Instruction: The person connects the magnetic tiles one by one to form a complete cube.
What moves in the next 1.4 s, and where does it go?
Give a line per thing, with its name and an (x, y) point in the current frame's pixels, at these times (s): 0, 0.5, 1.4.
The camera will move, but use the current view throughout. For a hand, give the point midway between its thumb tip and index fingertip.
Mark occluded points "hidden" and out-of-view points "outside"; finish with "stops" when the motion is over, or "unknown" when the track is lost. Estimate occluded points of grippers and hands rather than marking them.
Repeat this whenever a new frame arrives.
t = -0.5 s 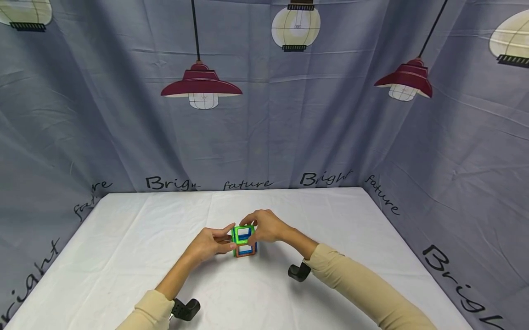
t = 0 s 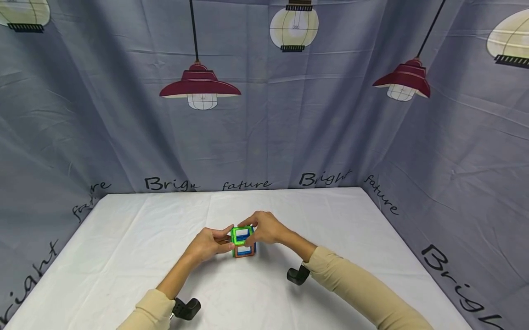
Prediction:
right hand: (247, 236) (249, 232) (259, 236)

